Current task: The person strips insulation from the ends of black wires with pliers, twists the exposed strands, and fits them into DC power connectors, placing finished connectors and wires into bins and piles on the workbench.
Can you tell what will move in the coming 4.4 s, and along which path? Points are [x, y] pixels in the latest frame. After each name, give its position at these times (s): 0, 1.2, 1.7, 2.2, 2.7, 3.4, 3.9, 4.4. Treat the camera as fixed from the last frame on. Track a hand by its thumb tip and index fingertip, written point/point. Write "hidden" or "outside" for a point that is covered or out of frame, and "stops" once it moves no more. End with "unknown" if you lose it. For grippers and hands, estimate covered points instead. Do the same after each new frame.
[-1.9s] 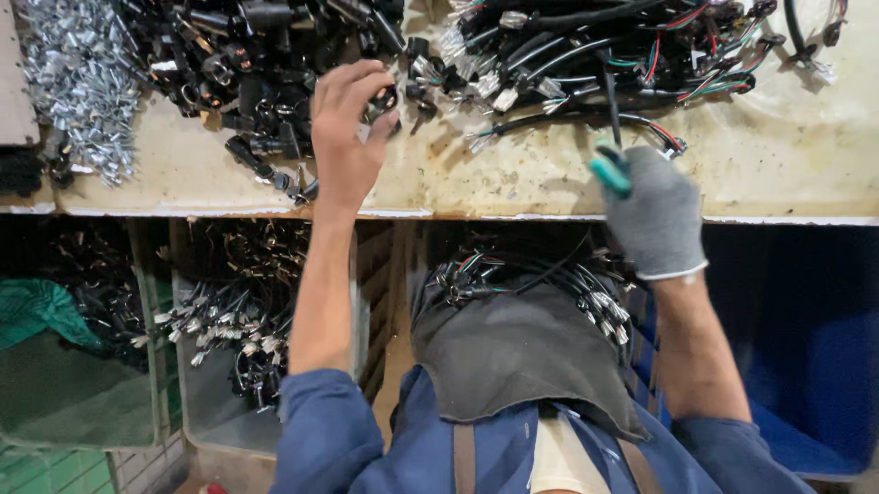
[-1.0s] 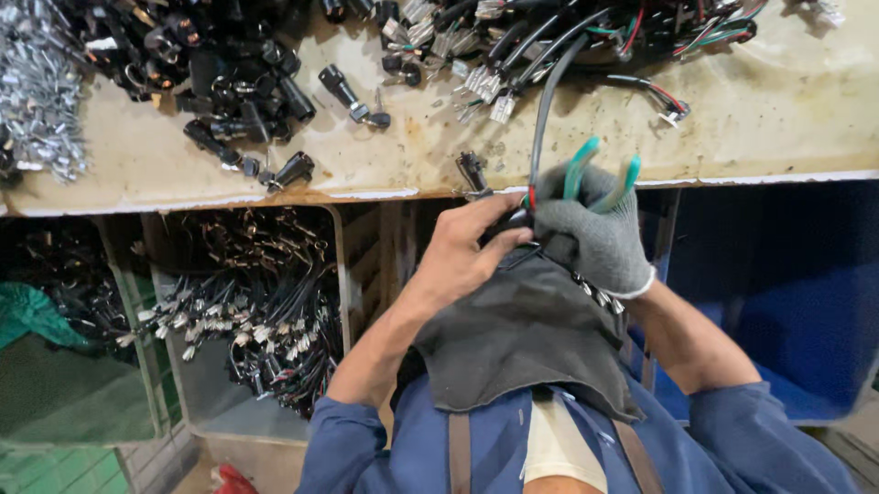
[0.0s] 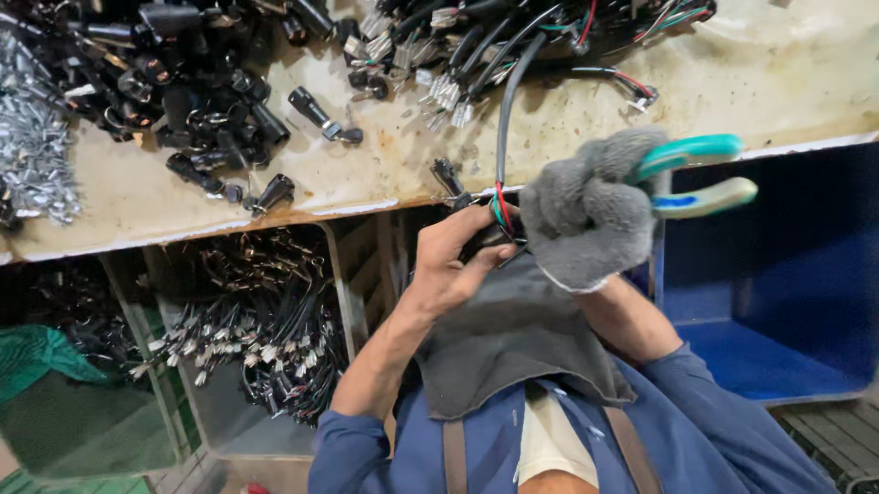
teal-handled pliers: [673, 178] [564, 33] [568, 178] [605, 163] [634, 148] [521, 249] [662, 194] [546, 1]
black barrel connector: [446, 177] [446, 177] [442, 194] [493, 218] [472, 225] [483, 221] [486, 234] hidden
black sleeved wire: [505, 117] [557, 254] hidden hidden hidden hidden hidden hidden
black sleeved wire: hidden hidden [543, 70] [557, 66] [561, 59] [484, 125] [487, 123] [607, 199]
left hand: [510, 249]/[510, 210] [487, 228]/[478, 185] [442, 206]/[455, 157] [493, 220]/[507, 202] [480, 225]/[490, 210] [497, 218]/[508, 206] [499, 234]/[511, 216] [537, 314]/[582, 262]
right hand: [597, 192]/[596, 199] [570, 30]/[571, 20] [578, 163]/[578, 144] [582, 151]/[592, 135] [609, 141]/[624, 125] [520, 245]/[508, 209] [580, 202]/[580, 194] [509, 22]/[511, 20]

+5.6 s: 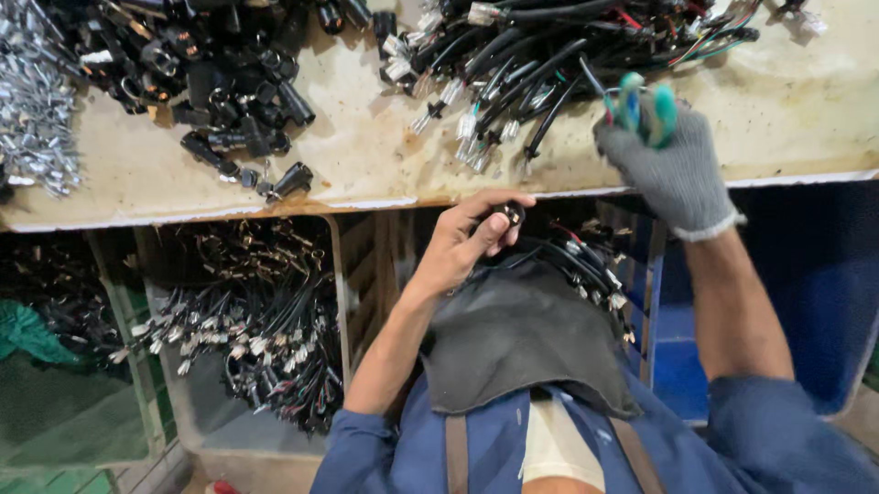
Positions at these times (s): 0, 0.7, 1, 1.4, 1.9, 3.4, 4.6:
teal-handled pliers: [644, 113] [706, 151] [706, 130] [573, 70] outside [524, 208] [572, 173]
black barrel connector: [505, 215] [520, 198] [513, 208] hidden hidden hidden hidden
black barrel connector: [291, 180] [291, 180] [291, 180] [291, 180] [291, 180] [418, 232] [464, 189]
black sleeved wire: [593, 80] [558, 116] [544, 126] [590, 263] hidden hidden hidden
bundle of black wires: hidden hidden hidden hidden outside [528, 52] [528, 52]
left hand: [509, 218]/[525, 198] [528, 208]/[530, 183] [521, 212]/[530, 186] [494, 250]/[510, 217] [316, 166]/[233, 128] [448, 242]/[401, 218] [478, 194]/[476, 158]
right hand: [582, 133]/[592, 135] [624, 159]/[628, 153] [630, 126]/[638, 123] [551, 45]/[559, 34] outside [535, 185]/[531, 159] [593, 171]/[600, 138]

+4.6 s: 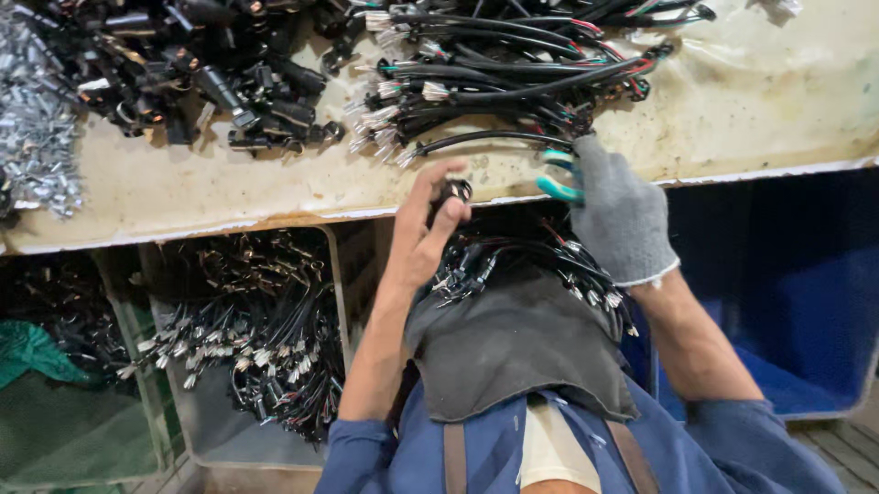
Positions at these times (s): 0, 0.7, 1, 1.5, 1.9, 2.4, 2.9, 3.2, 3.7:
teal-handled pliers: [560, 176] [709, 215] [659, 173] [565, 124] [561, 187] [677, 105] [614, 224] [544, 187] [668, 218]
black barrel connector: [450, 196] [482, 252] [501, 262] hidden hidden hidden hidden hidden hidden
black barrel connector: hidden hidden hidden hidden [298, 121] [269, 129] [466, 249] [484, 249] [485, 274]
black sleeved wire: [488, 136] [430, 201] [445, 213] [533, 289] hidden hidden hidden hidden hidden
black sleeved wire: [547, 86] [547, 86] [547, 86] [540, 83] [563, 122] [569, 118] [487, 131] [440, 144] [425, 196]
left hand: [465, 201]/[463, 165] [505, 256]/[507, 229] [527, 275]/[509, 212] [349, 180]/[344, 168] [321, 167]/[299, 128] [329, 160]/[305, 138] [499, 265]/[489, 224] [485, 262]/[481, 211] [508, 287]/[509, 247]
right hand: [581, 173]/[585, 141] [579, 203]/[583, 200] [557, 194]/[562, 181] [600, 119]/[584, 99] [559, 187]/[573, 165] [618, 146]/[628, 106] [525, 231]/[541, 222] [496, 236]/[500, 213] [584, 241]/[583, 253]

